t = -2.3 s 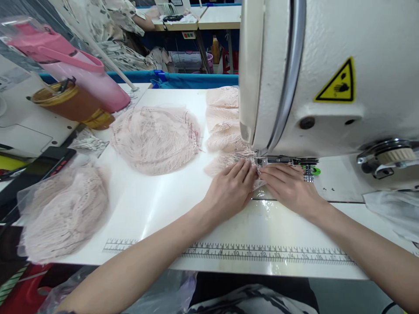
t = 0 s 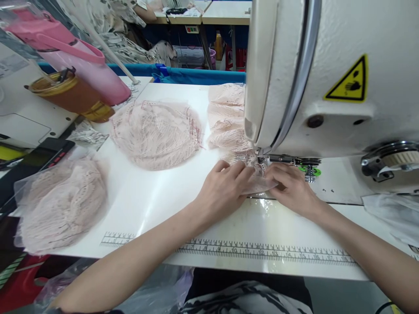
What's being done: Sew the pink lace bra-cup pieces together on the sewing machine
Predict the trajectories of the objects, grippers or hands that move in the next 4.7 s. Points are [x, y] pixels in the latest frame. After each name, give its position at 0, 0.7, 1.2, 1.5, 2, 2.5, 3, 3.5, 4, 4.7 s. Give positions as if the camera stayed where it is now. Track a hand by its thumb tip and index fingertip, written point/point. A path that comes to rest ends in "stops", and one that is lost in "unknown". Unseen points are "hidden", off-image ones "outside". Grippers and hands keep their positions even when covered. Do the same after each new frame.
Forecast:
pink lace bra-cup piece: [245, 173] [235, 166] [235, 164] stops
left hand: [242, 182]/[254, 174] [248, 182]/[261, 171] [247, 181]/[261, 171] [245, 181]/[260, 170] [239, 180]/[258, 168] [241, 179]/[257, 167] [246, 182]/[256, 166] [250, 183]/[256, 166] [253, 187]/[260, 170] [254, 184]/[260, 168]
right hand: [273, 181]/[269, 187] [268, 184]/[256, 184] [269, 182]/[260, 183] [270, 182]/[260, 183] [267, 183]/[257, 184] [267, 183]/[256, 182] [268, 182]/[257, 180] [273, 179]/[261, 178] [273, 176]/[261, 175] [273, 175]/[259, 171]

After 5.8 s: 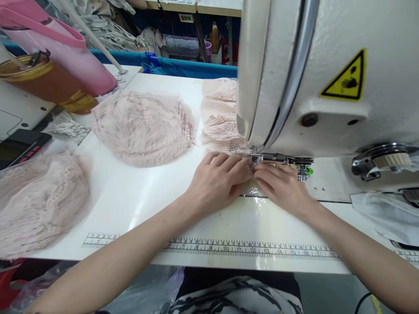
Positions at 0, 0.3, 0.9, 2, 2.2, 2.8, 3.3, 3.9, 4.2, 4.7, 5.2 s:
pink lace bra-cup piece: [234, 162] [236, 163] [233, 165] [230, 160] [231, 159] [231, 158] [230, 158] [230, 157] [231, 157] [230, 157] [228, 156]
left hand: [241, 178]/[246, 165] [242, 185]/[242, 191] [244, 184]/[234, 192] [238, 193]/[253, 171] [234, 189]/[252, 171] [236, 190]/[253, 169] [240, 191]/[252, 166] [245, 191]/[253, 166] [244, 191]/[254, 168] [245, 188]/[255, 177] [242, 182]/[249, 174]
right hand: [260, 178]/[257, 181] [256, 190]/[254, 188] [248, 196]/[248, 195] [249, 197]/[242, 198] [248, 198]/[240, 199] [252, 194]/[241, 197] [259, 191]/[249, 194] [269, 183]/[258, 186] [271, 179]/[260, 182] [267, 181]/[256, 183] [261, 183]/[248, 184]

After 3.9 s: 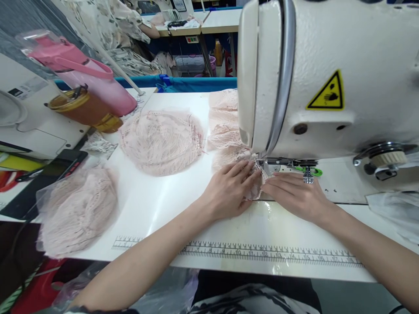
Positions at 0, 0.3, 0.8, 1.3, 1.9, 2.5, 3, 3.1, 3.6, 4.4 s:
left hand: [254, 194]/[260, 170] [253, 195]/[261, 172] [254, 191]/[263, 181] [250, 186]/[257, 177] [249, 182]/[257, 172] [252, 186]/[259, 171] [252, 185]/[260, 169] [252, 185]/[260, 169] [252, 185]/[258, 168] [252, 183]/[257, 167]
right hand: [277, 186]/[267, 190] [278, 182]/[268, 185] [274, 184]/[264, 186] [269, 186]/[256, 188] [270, 182]/[257, 182] [273, 177]/[261, 175] [271, 173]/[262, 171] [270, 172]/[264, 171] [266, 182]/[262, 175] [265, 181]/[262, 171]

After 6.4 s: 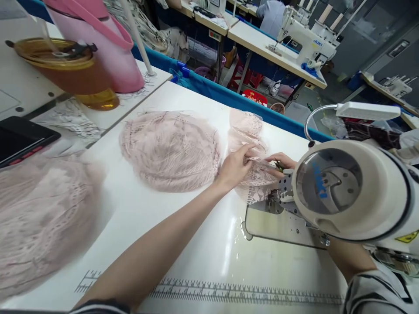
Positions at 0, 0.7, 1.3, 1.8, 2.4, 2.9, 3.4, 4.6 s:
pink lace bra-cup piece: [259, 181] [259, 175] [259, 174] [255, 170] stops
green and black thread snips: [278, 166] [267, 146] [269, 136] [267, 147] [262, 145] [259, 148] stops
left hand: [250, 161]/[258, 145] [251, 159]/[258, 144] [255, 157]/[257, 143] [254, 145]/[249, 139] stops
right hand: [267, 169]/[264, 162] [257, 148]/[260, 152] [256, 140]/[259, 142] [256, 159]/[259, 157] [262, 150]/[254, 145] [259, 153]/[254, 150] stops

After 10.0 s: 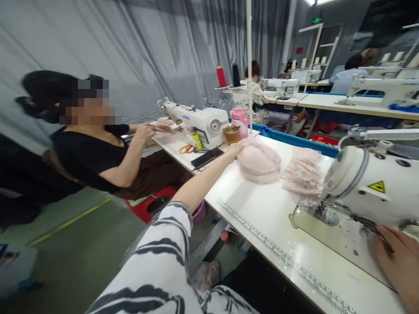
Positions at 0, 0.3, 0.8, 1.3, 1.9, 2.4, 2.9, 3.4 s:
stack of pink lace cups: [259, 162] [261, 162] [262, 163] [252, 178] [254, 177] [256, 173] stops
left hand: [252, 143]/[249, 143] [249, 151]/[247, 149] [271, 148]/[269, 144] [264, 160]/[261, 160] [263, 180]/[260, 160] [267, 174]/[264, 159] [264, 171]/[263, 176] [251, 145]/[247, 149]

